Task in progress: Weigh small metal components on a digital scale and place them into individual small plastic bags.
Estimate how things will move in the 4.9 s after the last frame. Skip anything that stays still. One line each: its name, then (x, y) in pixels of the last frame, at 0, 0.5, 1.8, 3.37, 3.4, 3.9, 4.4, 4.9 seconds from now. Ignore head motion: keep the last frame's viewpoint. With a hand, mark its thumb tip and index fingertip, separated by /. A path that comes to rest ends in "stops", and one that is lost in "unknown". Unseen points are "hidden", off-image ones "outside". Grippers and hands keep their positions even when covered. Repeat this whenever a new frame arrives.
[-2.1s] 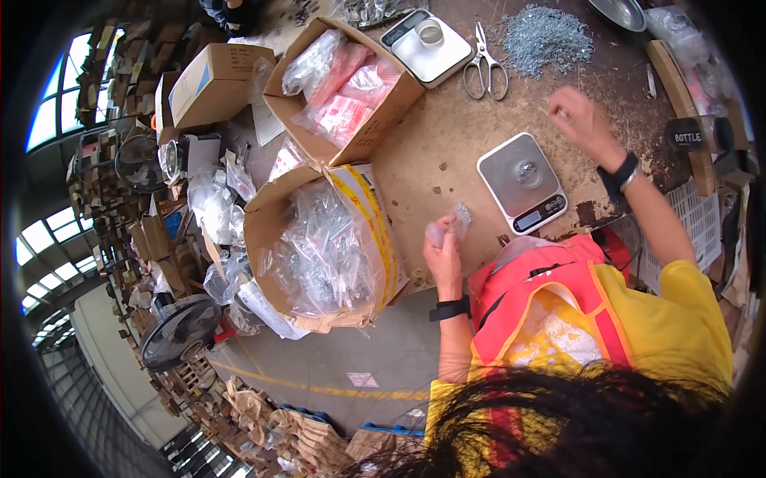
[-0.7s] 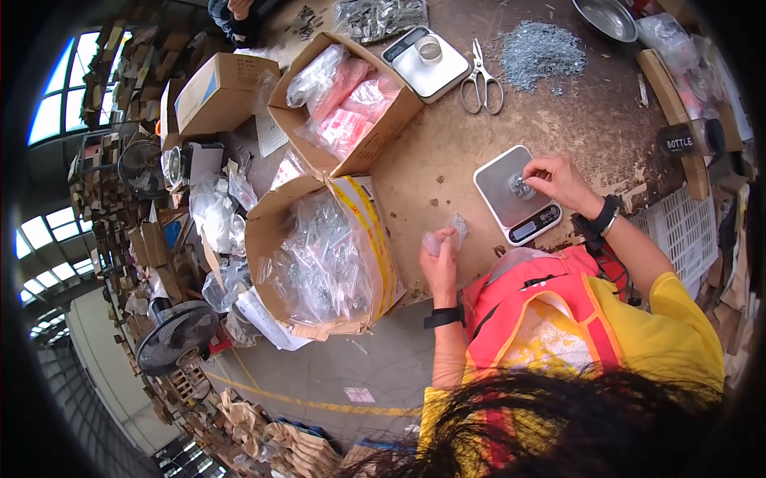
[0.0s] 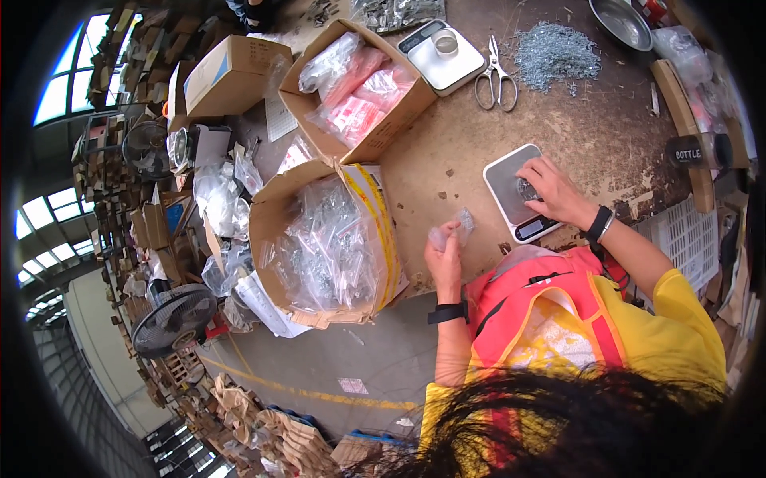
bunch of empty plastic bags: (437, 239) (447, 238) (467, 234) (427, 244) (436, 240) (474, 224) (490, 213) (476, 224)
left hand: (452, 235)/(455, 226) (465, 234)/(466, 232) (473, 229)/(469, 225) (418, 240)/(423, 224) (428, 233)/(436, 216) (474, 207)/(478, 204) (503, 218)/(490, 201) (458, 208)/(460, 209)
right hand: (532, 205)/(520, 173) (487, 235)/(473, 230) (485, 224)/(483, 219) (543, 147)/(545, 136) (547, 137)/(549, 124) (487, 223)/(497, 216) (493, 209)/(499, 204) (493, 215)/(493, 208)

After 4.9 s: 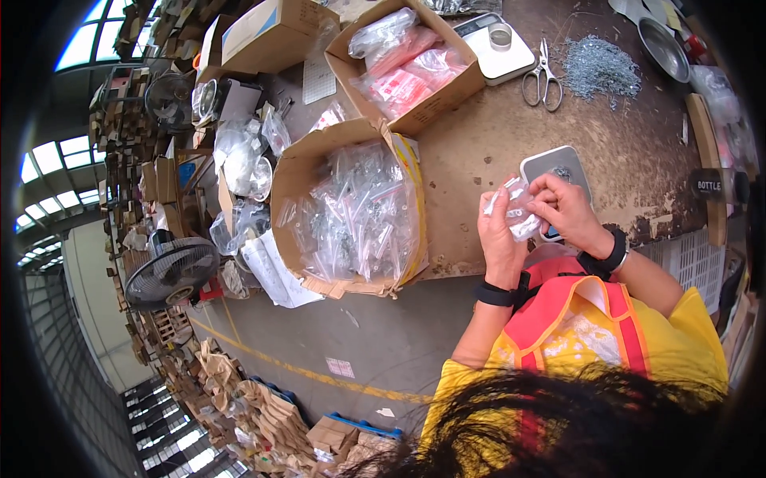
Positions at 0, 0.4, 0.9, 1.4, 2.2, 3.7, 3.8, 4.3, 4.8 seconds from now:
small clear measuring cup: (561, 176) (561, 176) hidden hidden hidden (531, 206) (531, 204) (523, 196) (585, 142)
bunch of empty plastic bags: (515, 210) (506, 206) (477, 234) hidden hidden hidden hidden hidden hidden
small clear zip bag: hidden hidden (532, 195) (528, 211) (507, 226) (513, 213) (510, 213) (507, 220) (494, 212)
left hand: (501, 191)/(502, 193) (492, 194)/(484, 178) (460, 209)/(460, 196) (528, 206)/(519, 196) (520, 217)/(517, 218) (510, 205)/(506, 202) (511, 207)/(507, 205) (514, 213)/(516, 213) (481, 218)/(483, 216)
right hand: (532, 205)/(533, 198) (528, 210)/(528, 209) (551, 183)/(551, 186) (539, 203)/(550, 212) (548, 187)/(546, 176) (527, 223)/(528, 190) (526, 223)/(529, 190) (516, 211)/(531, 187) (632, 132)/(643, 117)

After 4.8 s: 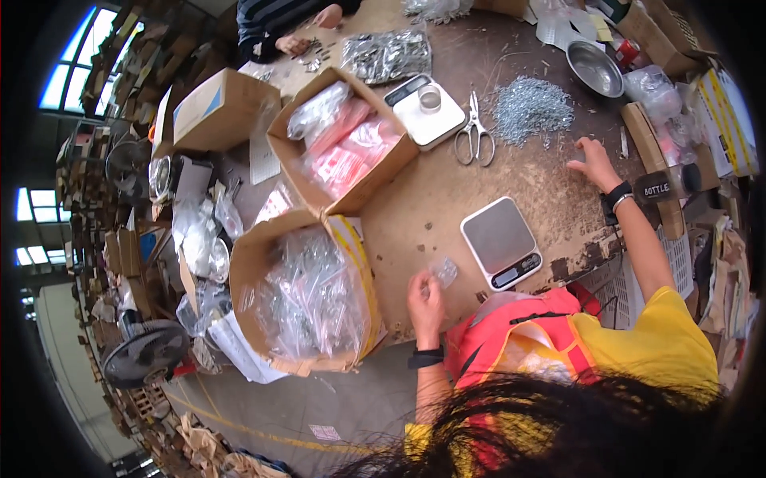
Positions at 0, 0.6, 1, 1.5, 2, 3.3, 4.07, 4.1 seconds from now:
small clear measuring cup: (520, 189) (562, 131) (539, 164) (504, 235) stops
right hand: (569, 162)/(577, 144) (551, 140)/(560, 120) (536, 180)/(537, 152) (534, 170)/(552, 144) (547, 121)/(548, 118) (512, 220)/(503, 222) (508, 222)/(500, 219) (498, 243)/(489, 242)

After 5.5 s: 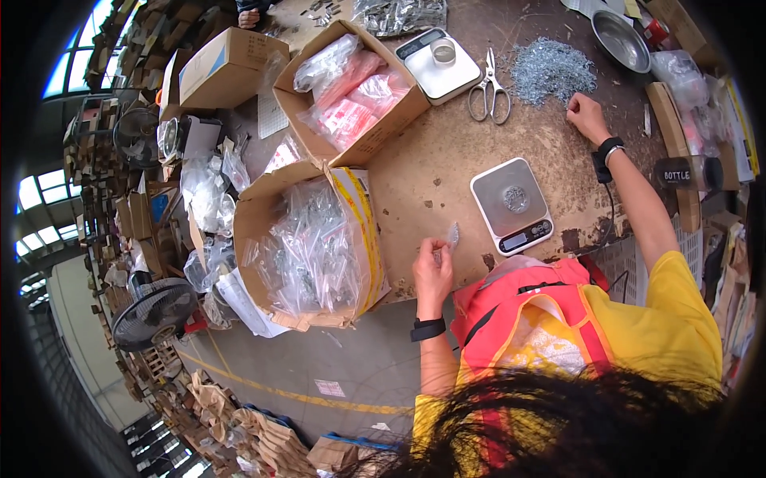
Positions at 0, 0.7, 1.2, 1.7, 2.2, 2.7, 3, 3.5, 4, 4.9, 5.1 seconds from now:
bunch of empty plastic bags: hidden hidden hidden hidden hidden hidden (314, 350) (488, 285) (491, 259) (464, 264) (473, 269)
small clear zip bag: (451, 237) (452, 237) (458, 246) (459, 239) (462, 240) (417, 270) hidden hidden hidden hidden hidden
left hand: (445, 246)/(441, 244) (447, 242)/(443, 240) (453, 243)/(452, 239) (449, 237)/(449, 234) (451, 233)/(451, 230) (397, 264)/(399, 264) (284, 330)/(279, 323) (474, 265)/(473, 249) (481, 237)/(468, 220) (490, 255)/(488, 247) (499, 255)/(497, 254)
right hand: (570, 109)/(573, 107) (531, 179)/(531, 172) (475, 246)/(465, 244) (476, 231)/(476, 221) (472, 233)/(474, 220) (489, 214)/(492, 204) (542, 178)/(545, 164) (514, 212)/(505, 183) (510, 246)/(515, 225) (502, 249)/(503, 245) (502, 238)/(502, 232)

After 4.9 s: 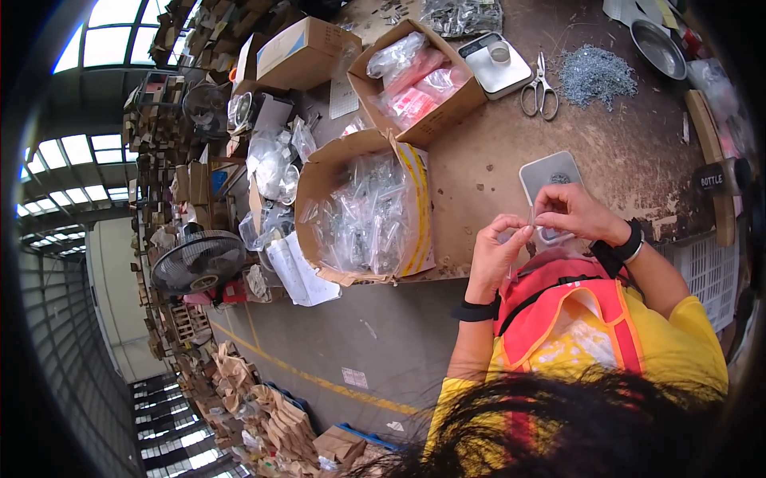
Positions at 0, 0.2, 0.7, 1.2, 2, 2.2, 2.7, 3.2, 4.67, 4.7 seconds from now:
small clear measuring cup: (559, 180) (559, 180) (559, 180) (560, 185) (527, 216) (518, 212) (609, 128) (604, 89) (556, 180) (556, 180)
small clear zip bag: (542, 232) (543, 226) (532, 239) (485, 211) (511, 216) (506, 224) (494, 219) (497, 218) stops
left hand: (529, 229)/(527, 223) (537, 230)/(536, 230) (528, 234)/(521, 237) (485, 223)/(482, 221) (509, 224)/(504, 222) (511, 227)/(507, 226) (484, 223)/(483, 218) (489, 222)/(487, 224) (487, 219)/(490, 218) (487, 219)/(490, 218)
right hand: (540, 222)/(541, 219) (540, 213)/(541, 209) (540, 228)/(550, 223) (563, 198)/(565, 166) (525, 231)/(525, 205) (511, 227)/(526, 203) (603, 138)/(608, 121) (596, 97)/(604, 82) (509, 205)/(507, 197) (510, 204)/(508, 196)

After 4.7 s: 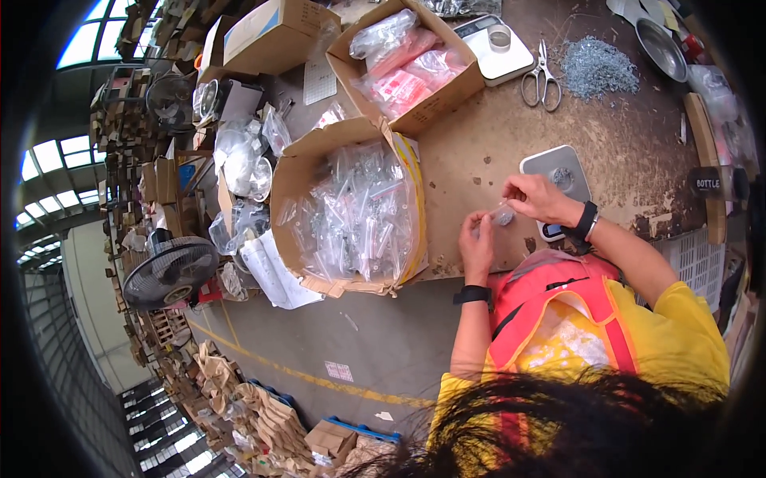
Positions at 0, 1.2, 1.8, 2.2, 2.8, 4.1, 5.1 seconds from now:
bunch of empty plastic bags: hidden hidden (308, 289) (515, 263) (508, 264) (498, 269) (502, 257)
left hand: (485, 215)/(488, 213) (496, 215)/(497, 215) (316, 261)/(310, 262) (521, 232)/(524, 236) (505, 226)/(511, 231) (487, 235)/(494, 235) (486, 230)/(491, 228)
right hand: (513, 201)/(510, 193) (517, 210)/(520, 204) (608, 124)/(615, 121) (586, 97)/(604, 81) (621, 95)/(614, 94) (578, 153)/(568, 151) (595, 154)/(577, 150)

